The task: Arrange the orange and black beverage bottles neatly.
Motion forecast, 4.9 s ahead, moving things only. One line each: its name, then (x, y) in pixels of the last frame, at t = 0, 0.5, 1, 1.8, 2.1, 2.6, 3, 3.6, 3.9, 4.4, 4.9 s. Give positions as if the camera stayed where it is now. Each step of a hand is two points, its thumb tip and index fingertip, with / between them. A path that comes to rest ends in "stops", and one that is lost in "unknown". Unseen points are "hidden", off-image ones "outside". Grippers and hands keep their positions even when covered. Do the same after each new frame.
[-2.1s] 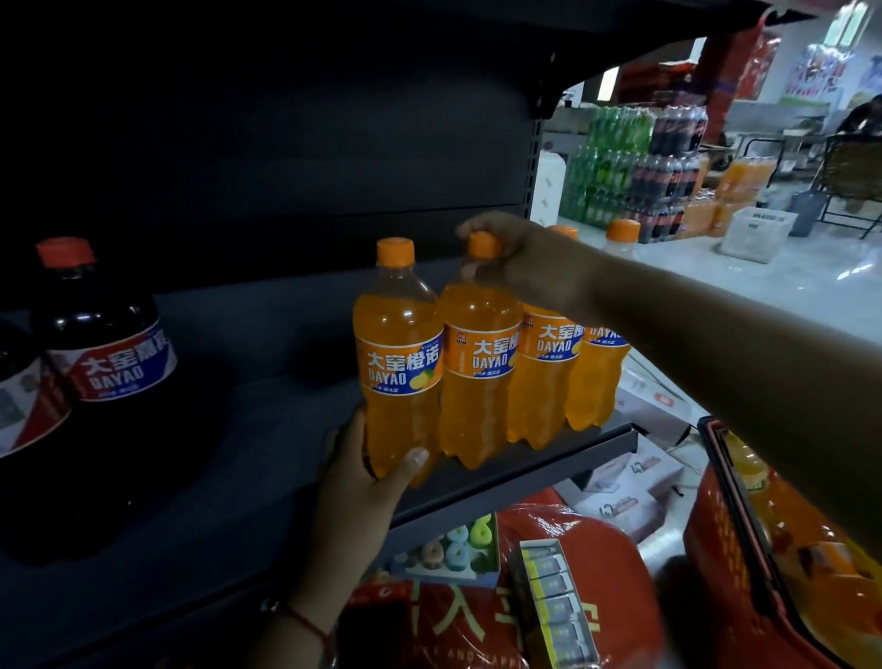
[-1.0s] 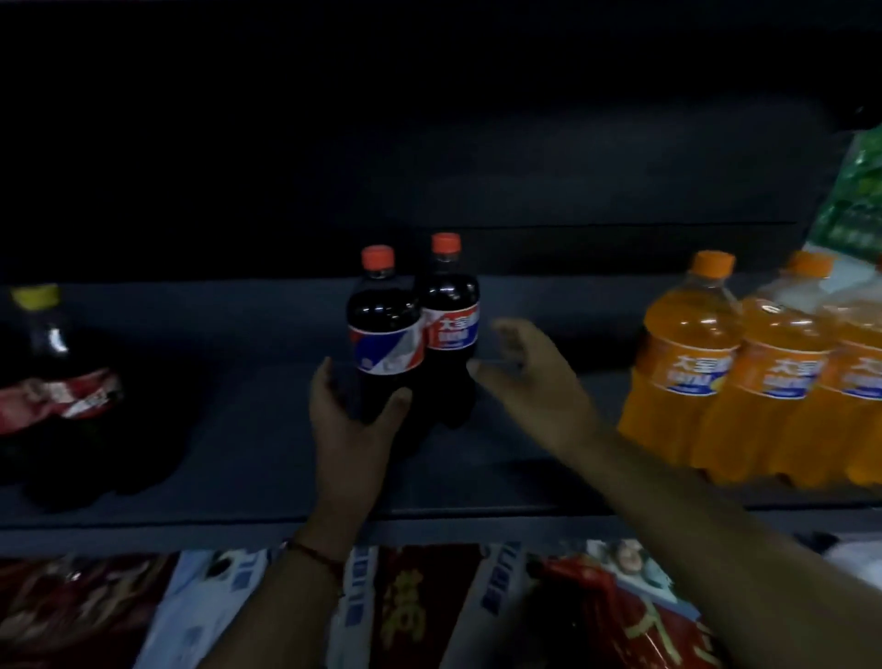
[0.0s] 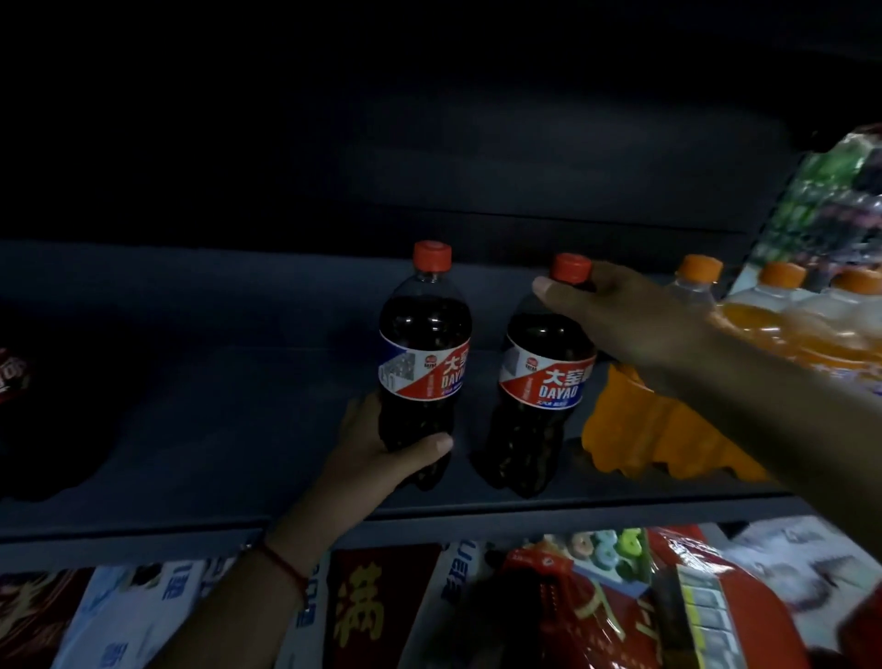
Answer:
red-capped dark Dayao bottle: (546, 377) (599, 378) (581, 364) (584, 365) (584, 366) (562, 366) stops
red-capped dark Dayao bottle: (423, 367) (468, 371) (489, 360) (495, 357) (500, 356) (524, 363) stops
yellow-capped cola bottle: (11, 379) (11, 379) (11, 379) (11, 379) (11, 379) (11, 379) (11, 379) (216, 377) (359, 393) (431, 381) (431, 378)
yellow-capped cola bottle: outside outside outside outside outside outside outside (138, 385) (268, 378) (304, 381) (330, 378)
left hand: (451, 438)/(417, 386) (494, 466)/(465, 405) (512, 451)/(487, 396) (527, 444)/(486, 385) (532, 446)/(495, 390) outside/(13, 497) outside (175, 461)/(154, 423) (288, 456)/(282, 422) (332, 462)/(320, 392) (365, 451)/(351, 414)
right hand: (530, 279)/(530, 295) (594, 287)/(602, 288) (579, 272)/(586, 248) (582, 276)/(591, 257) (587, 277)/(596, 238) (307, 513)/(287, 484) outside (146, 331)/(190, 320) (313, 307)/(367, 323) (407, 300)/(460, 305) (401, 302)/(442, 289)

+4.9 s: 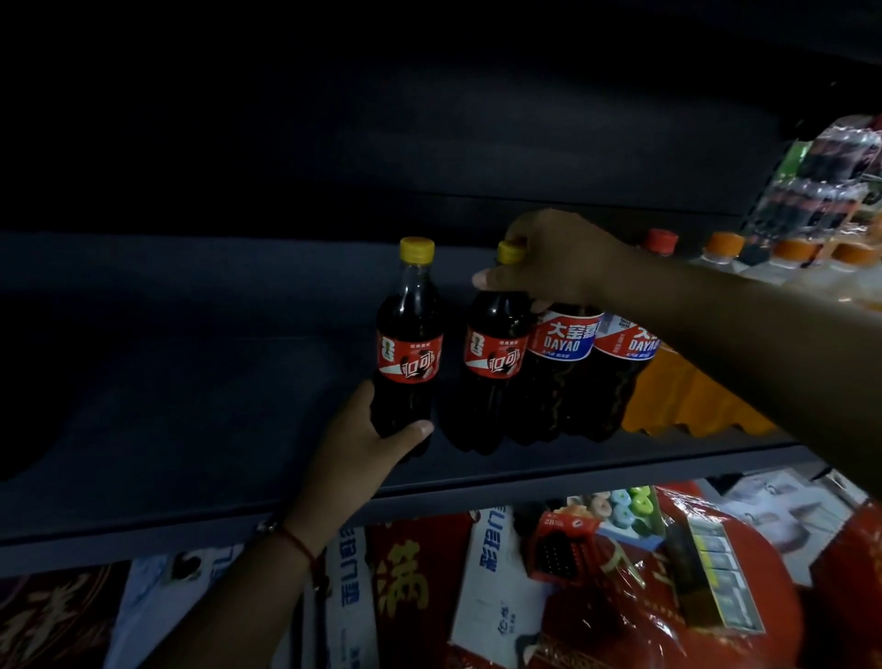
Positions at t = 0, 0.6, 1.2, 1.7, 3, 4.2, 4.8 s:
yellow-capped cola bottle: (496, 352) (497, 352) (463, 342) stops
yellow-capped cola bottle: (409, 355) (439, 353) (388, 341) stops
yellow-capped cola bottle: outside outside outside outside (350, 355) (375, 359) (360, 362)
yellow-capped cola bottle: outside outside outside outside (268, 367) (303, 363) (301, 362)
left hand: (428, 425)/(411, 391) (457, 419)/(432, 380) (11, 407)/(17, 392) outside (296, 443)/(271, 398) (321, 441)/(304, 399) (220, 450)/(204, 406)
right hand: (471, 281)/(501, 268) (487, 302)/(491, 260) (180, 355)/(179, 307) outside (311, 273)/(321, 251) (357, 288)/(354, 266) (278, 289)/(255, 211)

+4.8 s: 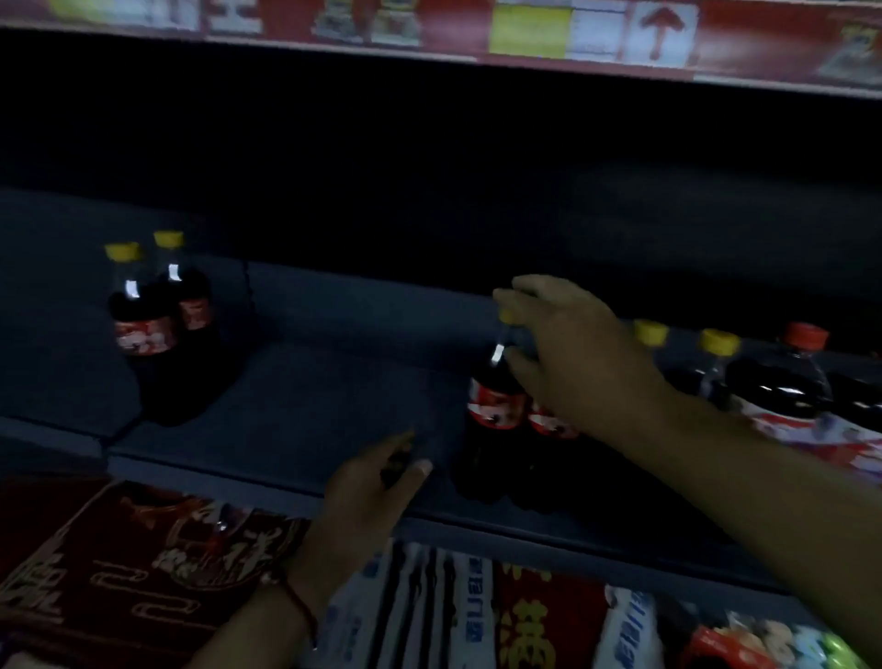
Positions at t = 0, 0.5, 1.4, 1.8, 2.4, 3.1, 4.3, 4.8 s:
yellow-capped cola bottle: (189, 314) (189, 314) (357, 386) (431, 397) stops
yellow-capped cola bottle: (143, 335) (143, 335) (248, 387) (338, 395) (356, 387) (377, 383) stops
left hand: (426, 460)/(414, 422) (153, 343)/(76, 320) (274, 419)/(242, 393) (351, 449)/(328, 408) (373, 439)/(357, 398) (379, 442)/(367, 394) (429, 475)/(371, 385) (424, 362)/(430, 260)
right hand: (505, 346)/(497, 285) (140, 253)/(189, 244) (321, 327)/(350, 330) (425, 343)/(413, 316) (409, 323)/(411, 283) (412, 324)/(410, 289) (485, 401)/(474, 308) (530, 391)/(523, 290)

